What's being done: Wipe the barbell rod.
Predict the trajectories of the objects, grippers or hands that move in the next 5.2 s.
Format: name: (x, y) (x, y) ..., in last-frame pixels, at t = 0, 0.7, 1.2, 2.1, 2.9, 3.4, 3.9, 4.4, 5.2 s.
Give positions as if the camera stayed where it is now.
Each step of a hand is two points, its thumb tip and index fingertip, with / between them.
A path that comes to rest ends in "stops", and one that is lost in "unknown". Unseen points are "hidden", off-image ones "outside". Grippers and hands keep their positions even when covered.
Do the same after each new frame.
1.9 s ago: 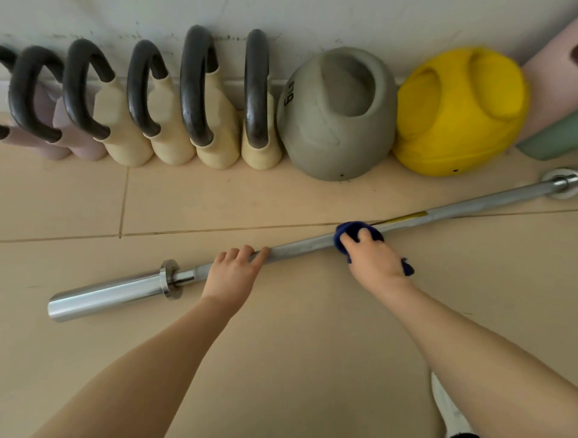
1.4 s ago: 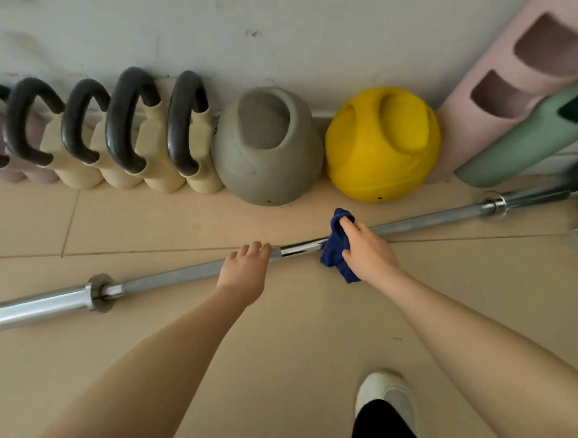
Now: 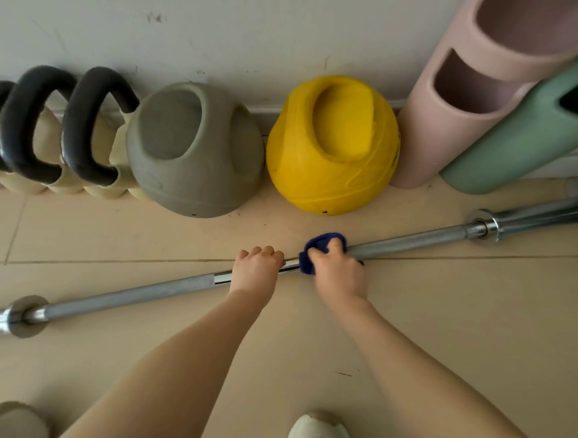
steel barbell rod: (257, 271) (259, 262) (254, 253) (256, 267) (260, 274) (260, 272) (257, 266) (254, 269) (259, 280)
dark blue towel: (321, 250) (338, 255) (339, 247) (361, 250) (424, 243) (401, 238) (323, 273) (304, 262) (334, 262)
left hand: (272, 261)/(277, 253) (272, 253)/(278, 246) (291, 258)/(298, 238) (303, 253)/(304, 242) (311, 260)/(310, 244) (312, 254)/(317, 245) (308, 254)/(308, 240) (295, 262)/(293, 254) (296, 274)/(292, 258)
right hand: (316, 266)/(313, 253) (350, 247)/(344, 232) (345, 239)/(343, 229) (372, 247)/(372, 236) (430, 244)/(427, 229) (385, 257)/(382, 238) (319, 278)/(315, 248) (308, 269)/(308, 245) (333, 272)/(331, 253)

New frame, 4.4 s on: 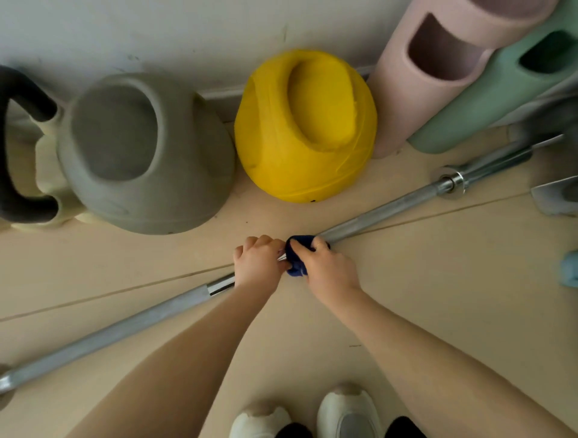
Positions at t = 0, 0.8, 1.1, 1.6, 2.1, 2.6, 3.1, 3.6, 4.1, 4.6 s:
steel barbell rod: (248, 272) (255, 282) (264, 301) (265, 307) (267, 312) (270, 313) (271, 312) (269, 315) (267, 315) (269, 308)
dark blue towel: (299, 254) (328, 248) (357, 273) (356, 278) (343, 285) (406, 262) (383, 237) (355, 276) (337, 271) (375, 268)
left hand: (289, 255)/(284, 247) (292, 267)/(285, 252) (309, 282)/(304, 263) (313, 285)/(307, 280) (314, 288)/(310, 277) (316, 290)/(314, 266) (327, 287)/(323, 266) (317, 287)/(305, 266) (318, 284)/(304, 263) (320, 280)/(313, 266)
right hand: (304, 261)/(298, 235) (330, 258)/(323, 239) (370, 259)/(364, 240) (360, 266)/(356, 259) (350, 281)/(350, 271) (408, 261)/(404, 238) (369, 256)/(374, 236) (328, 290)/(314, 279) (328, 295)/(314, 283) (350, 282)/(339, 271)

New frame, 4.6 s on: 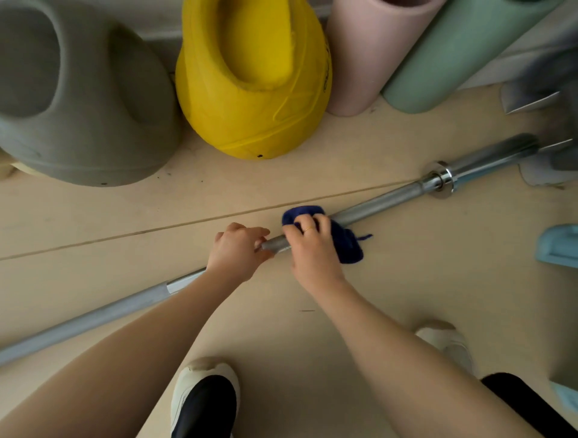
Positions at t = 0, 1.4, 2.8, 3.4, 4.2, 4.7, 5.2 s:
steel barbell rod: (217, 268) (220, 261) (211, 264) (209, 248) (200, 227) (197, 213) (201, 218)
dark blue towel: (331, 233) (422, 178) (334, 232) (274, 209) (292, 189) (303, 179) (319, 179)
left hand: (272, 242)/(268, 229) (259, 236)/(276, 213) (260, 247)/(249, 235) (252, 235)/(245, 230) (250, 239)/(248, 221) (251, 196)/(244, 179) (258, 198)/(250, 182)
right hand: (304, 247)/(294, 234) (427, 195)/(422, 176) (287, 224)/(284, 213) (278, 222)/(269, 211) (297, 188)/(291, 177) (322, 167)/(315, 156) (330, 180)/(323, 160)

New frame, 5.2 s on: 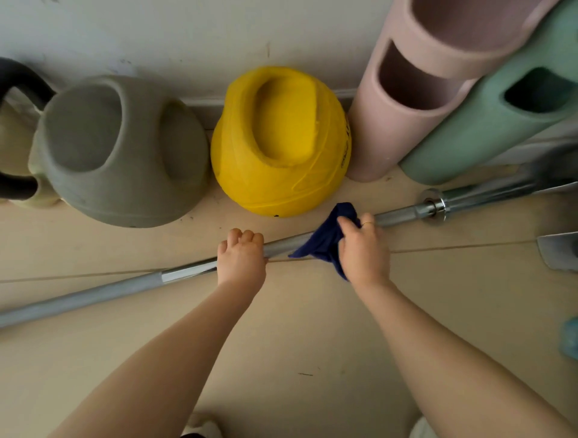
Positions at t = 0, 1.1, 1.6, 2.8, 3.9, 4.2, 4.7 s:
steel barbell rod: (213, 265) (221, 289) (222, 294) (219, 298) (217, 306) (213, 309) (218, 307)
dark blue towel: (331, 239) (388, 245) (384, 247) (402, 247) (419, 239) (336, 285) (272, 305)
left hand: (269, 252)/(265, 234) (324, 258)/(338, 238) (334, 260)/(345, 241) (336, 266)/(346, 243) (334, 275)/(336, 252) (320, 283)/(317, 259) (263, 303)/(258, 294)
right hand: (341, 242)/(336, 221) (431, 234)/(423, 221) (391, 251)/(390, 246) (377, 248)/(387, 244) (420, 260)/(414, 249) (349, 279)/(342, 258) (270, 308)/(272, 283)

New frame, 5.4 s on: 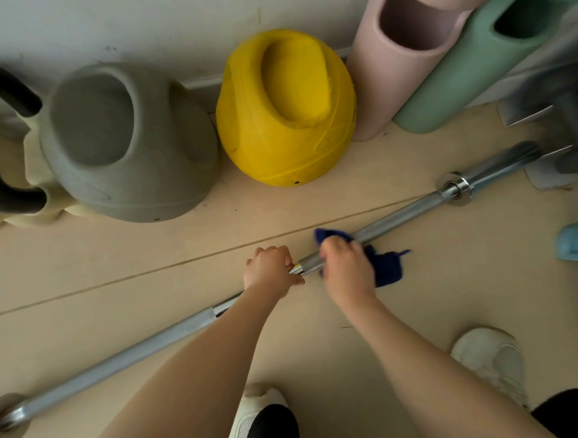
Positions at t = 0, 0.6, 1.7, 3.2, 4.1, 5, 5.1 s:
steel barbell rod: (257, 290) (267, 296) (275, 321) (258, 289) (250, 283) stops
dark blue towel: (370, 259) (325, 274) (390, 283) (433, 196) (361, 237) (342, 234) (358, 251)
left hand: (299, 271)/(288, 261) (298, 282)/(296, 271) (316, 305)/(308, 278) (333, 245)/(333, 230) (319, 233)/(328, 225) (301, 246)/(306, 240) (306, 252)/(309, 237)
right hand: (325, 277)/(323, 265) (340, 271)/(334, 252) (354, 297)/(350, 287) (438, 208)/(440, 181) (383, 229)/(389, 228) (345, 232)/(335, 228) (325, 249)/(318, 246)

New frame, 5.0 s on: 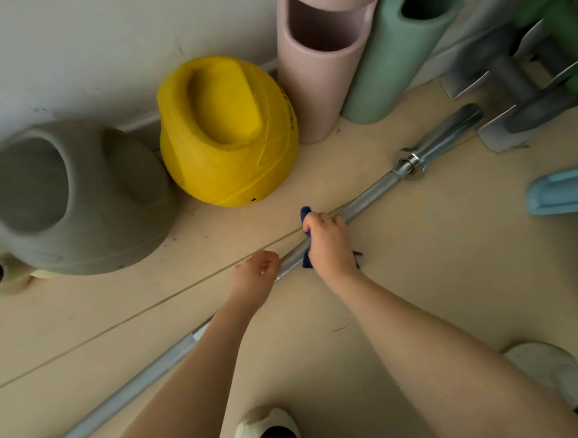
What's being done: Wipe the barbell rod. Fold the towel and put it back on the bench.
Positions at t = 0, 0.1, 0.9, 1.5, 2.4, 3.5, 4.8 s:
steel barbell rod: (226, 310) (228, 309) (239, 307) (239, 292) (222, 293) (215, 298) (385, 262)
dark blue towel: (312, 239) (330, 253) (362, 198) (382, 185) (352, 226) (288, 257) (507, 232)
left hand: (274, 259)/(279, 253) (280, 265)/(281, 248) (314, 248)/(324, 217) (306, 229)/(320, 203) (280, 236)/(285, 231) (259, 228)/(273, 234) (554, 193)/(546, 163)
right hand: (313, 237)/(304, 234) (297, 258)/(290, 256) (368, 216)/(363, 217) (382, 197)/(372, 185) (339, 219)/(342, 213) (290, 254)/(277, 230) outside

